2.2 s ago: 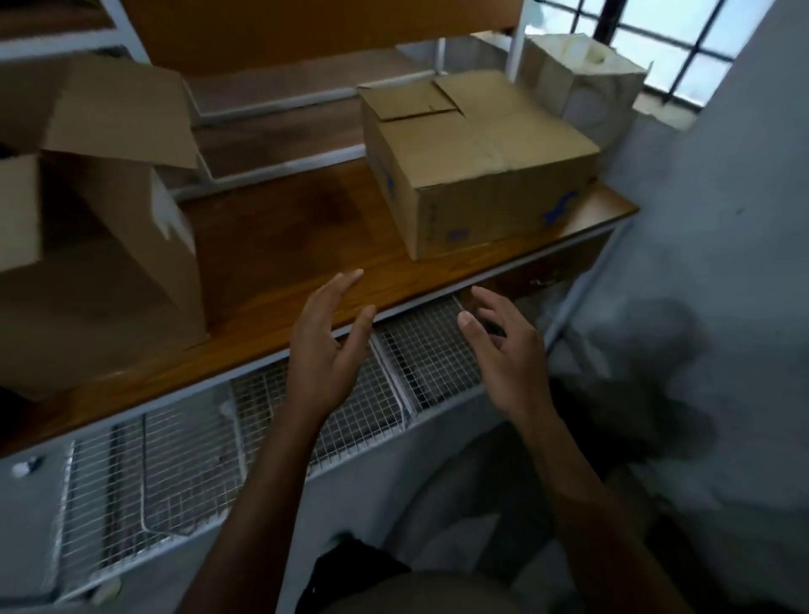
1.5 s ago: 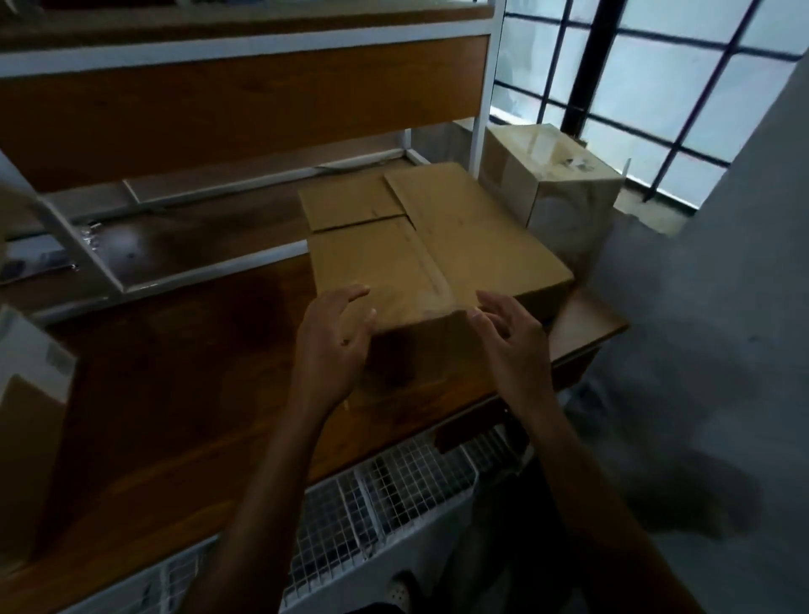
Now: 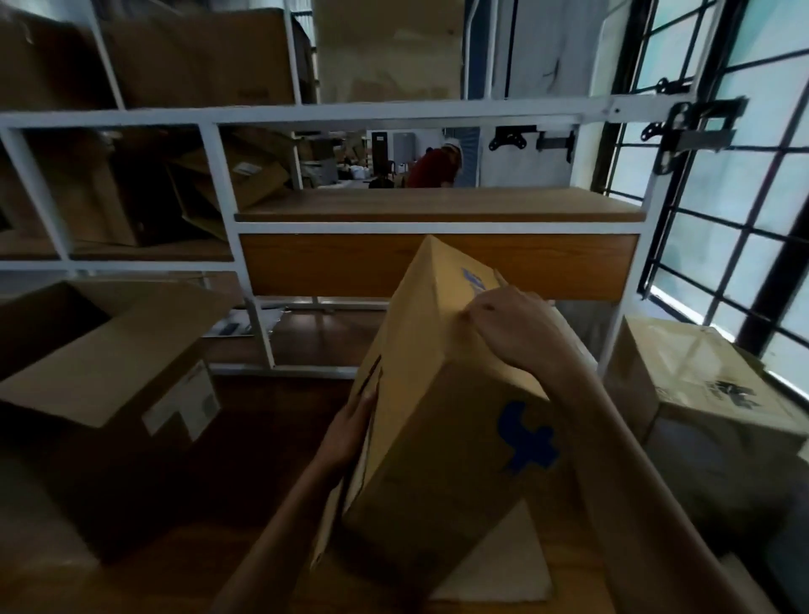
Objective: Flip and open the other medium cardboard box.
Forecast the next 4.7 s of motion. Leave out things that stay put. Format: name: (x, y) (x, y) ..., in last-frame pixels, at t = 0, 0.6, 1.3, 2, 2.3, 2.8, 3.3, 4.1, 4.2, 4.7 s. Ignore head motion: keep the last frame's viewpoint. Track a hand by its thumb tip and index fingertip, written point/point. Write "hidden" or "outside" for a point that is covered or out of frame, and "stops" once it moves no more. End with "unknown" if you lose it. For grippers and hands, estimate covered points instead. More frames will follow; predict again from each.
medium brown cardboard box with blue logo: (442, 424) (366, 430) (373, 423) (336, 416) (331, 442) (342, 460) (366, 444) (383, 457) (381, 474) (378, 481)
left hand: (377, 387)/(388, 398) (361, 321)/(365, 341) (460, 386)/(430, 370) (296, 288)/(308, 302) (248, 388)/(265, 385) (336, 443)/(346, 439) (482, 455)/(483, 435) (458, 368)/(466, 366) (451, 416)/(466, 399) (402, 501)/(388, 505)
right hand: (472, 307)/(460, 323) (367, 332)/(358, 336) (507, 581)/(542, 580) (436, 397)/(439, 404) (392, 419)/(400, 412) (398, 427)/(407, 411) (574, 451)/(620, 426) (465, 407)/(456, 404) (441, 415)/(441, 422) (402, 506)/(403, 513)

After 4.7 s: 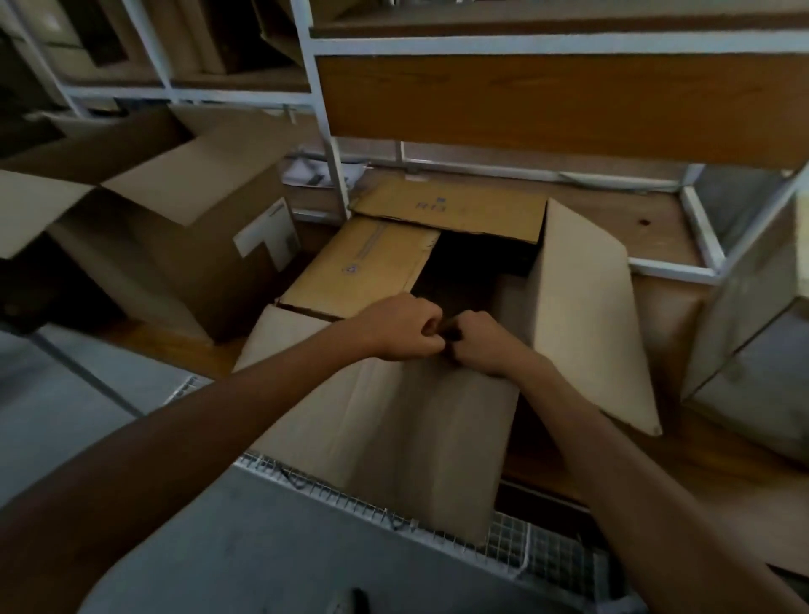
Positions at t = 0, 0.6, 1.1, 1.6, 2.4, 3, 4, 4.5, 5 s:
medium brown cardboard box with blue logo: (423, 323) (443, 340) (458, 295) (454, 283) (436, 328) (432, 333) (440, 315) (452, 322) (376, 304)
left hand: (439, 340)/(425, 339) (436, 284)/(430, 286) (423, 207)/(417, 198) (420, 217)/(398, 198) (411, 243)/(389, 208) (437, 312)/(438, 271) (318, 206)/(317, 180) (354, 265)/(352, 247) (315, 248)/(313, 232)
right hand: (441, 347)/(442, 353) (462, 332)/(470, 337) (522, 218)/(530, 185) (532, 238)/(553, 189) (532, 261)/(535, 226) (518, 266)/(533, 248) (564, 272)/(567, 262) (563, 286)/(588, 242) (464, 267)/(479, 258)

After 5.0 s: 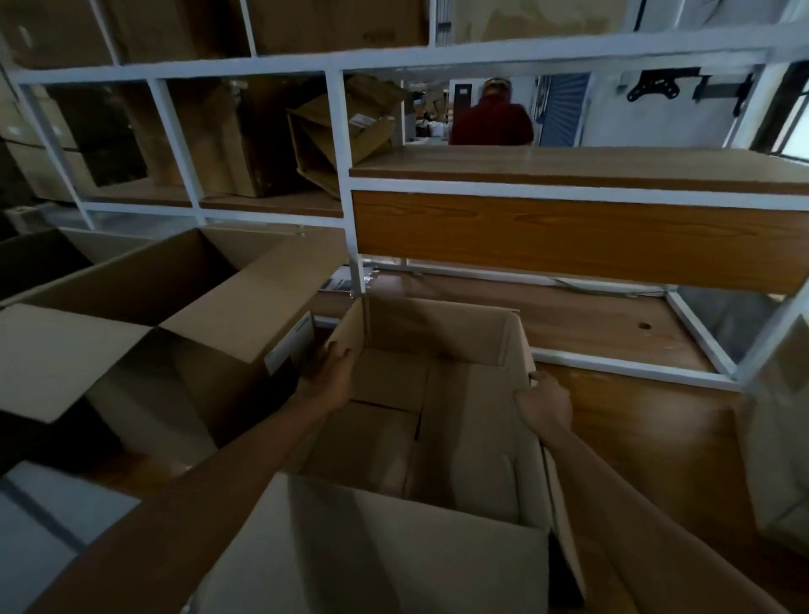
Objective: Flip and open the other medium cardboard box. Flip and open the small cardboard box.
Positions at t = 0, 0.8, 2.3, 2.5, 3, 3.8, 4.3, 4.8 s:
medium brown cardboard box with blue logo: (423, 430) (397, 432) stops
small pale cardboard box with black label: (781, 437) (781, 437) outside outside (803, 503) outside outside (798, 542)
left hand: (354, 369)/(348, 350) outside/(580, 528) outside outside (716, 495)/(726, 504) outside outside (797, 454)/(777, 425)
right hand: (519, 392)/(529, 379) outside/(706, 582) outside outside outside outside outside outside

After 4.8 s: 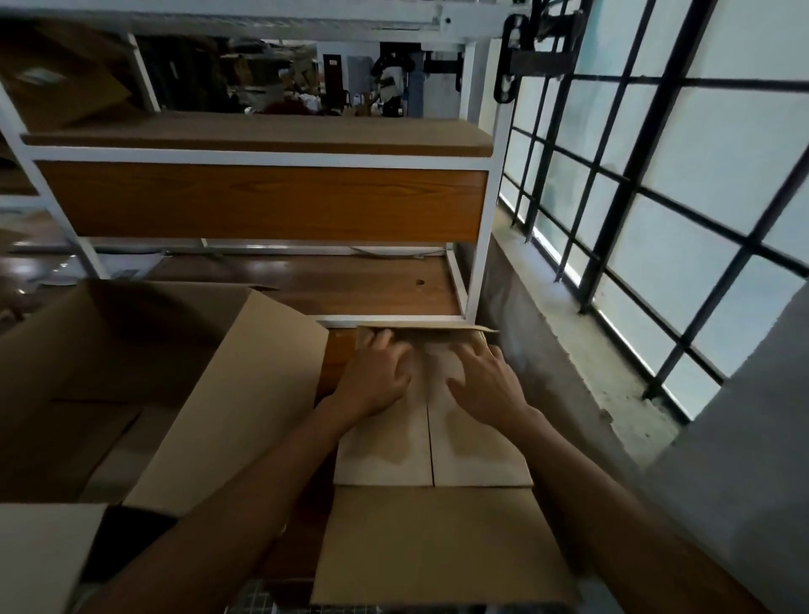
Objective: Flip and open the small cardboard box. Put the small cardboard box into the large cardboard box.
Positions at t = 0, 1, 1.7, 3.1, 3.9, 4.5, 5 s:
small pale cardboard box with black label: (430, 437) (429, 422) (413, 431) (427, 434) stops
left hand: (412, 368)/(412, 348) (429, 317)/(420, 316) (364, 407)/(362, 383) (289, 445)/(254, 388) unknown
right hand: (447, 378)/(451, 344) (451, 339)/(453, 345) (425, 406)/(448, 387) (396, 416)/(405, 379) outside unknown

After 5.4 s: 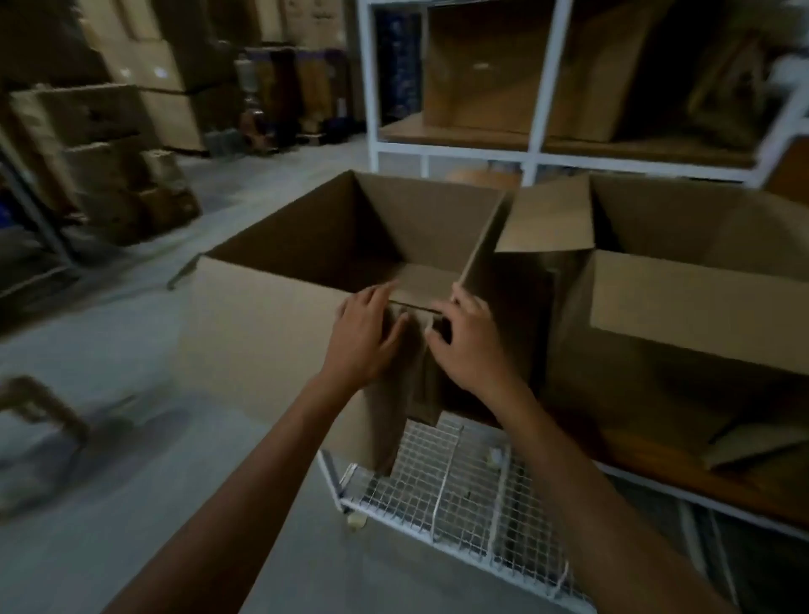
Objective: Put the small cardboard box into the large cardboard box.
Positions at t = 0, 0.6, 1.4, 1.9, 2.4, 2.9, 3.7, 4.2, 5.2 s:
left hand: (405, 313)/(395, 287) (422, 343)/(416, 310) outside outside/(804, 387) outside outside outside outside unknown
right hand: (427, 322)/(432, 292) (451, 396)/(471, 340) outside outside outside outside outside outside outside

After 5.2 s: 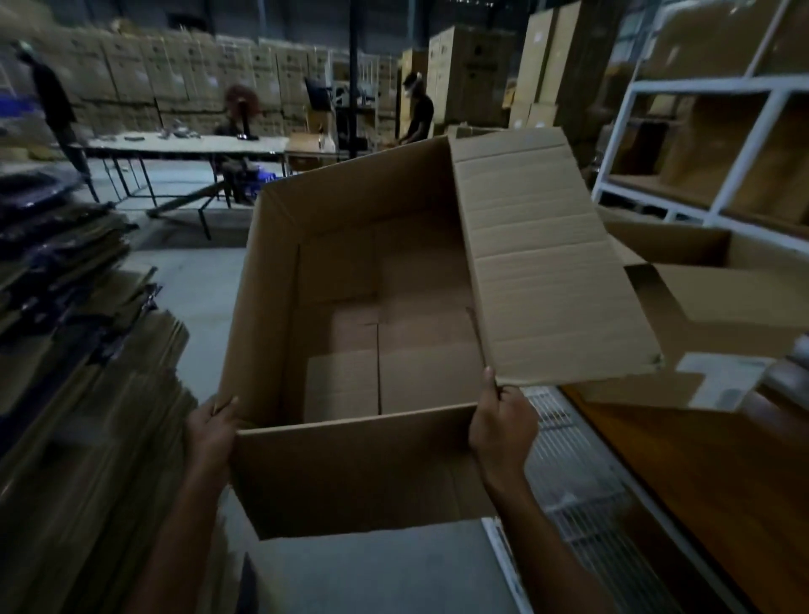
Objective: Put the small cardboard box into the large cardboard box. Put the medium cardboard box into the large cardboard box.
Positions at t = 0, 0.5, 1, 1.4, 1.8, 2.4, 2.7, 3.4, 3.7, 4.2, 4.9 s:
medium brown cardboard box with blue logo: (373, 335) (362, 194) (433, 143) (500, 160) (536, 205) (522, 231) (503, 216) (523, 211) (525, 216) stops
left hand: (238, 403)/(237, 398) (264, 217)/(266, 208) (354, 143)/(349, 124) (425, 134)/(433, 120) (474, 159)/(484, 153) (466, 192)/(463, 194) (442, 201)/(455, 205) (465, 191)/(468, 196) (465, 197)/(469, 200) (458, 189)/(476, 181) (466, 263)/(486, 255)
right hand: (494, 370)/(480, 414) (455, 209)/(444, 233) (494, 147)/(481, 163) (520, 147)/(515, 157) (526, 173)/(539, 190) (506, 214)/(504, 224) (442, 202)/(464, 202) (472, 193)/(468, 196) (471, 197)/(472, 201) (466, 204)/(487, 192) (471, 290)/(502, 283)

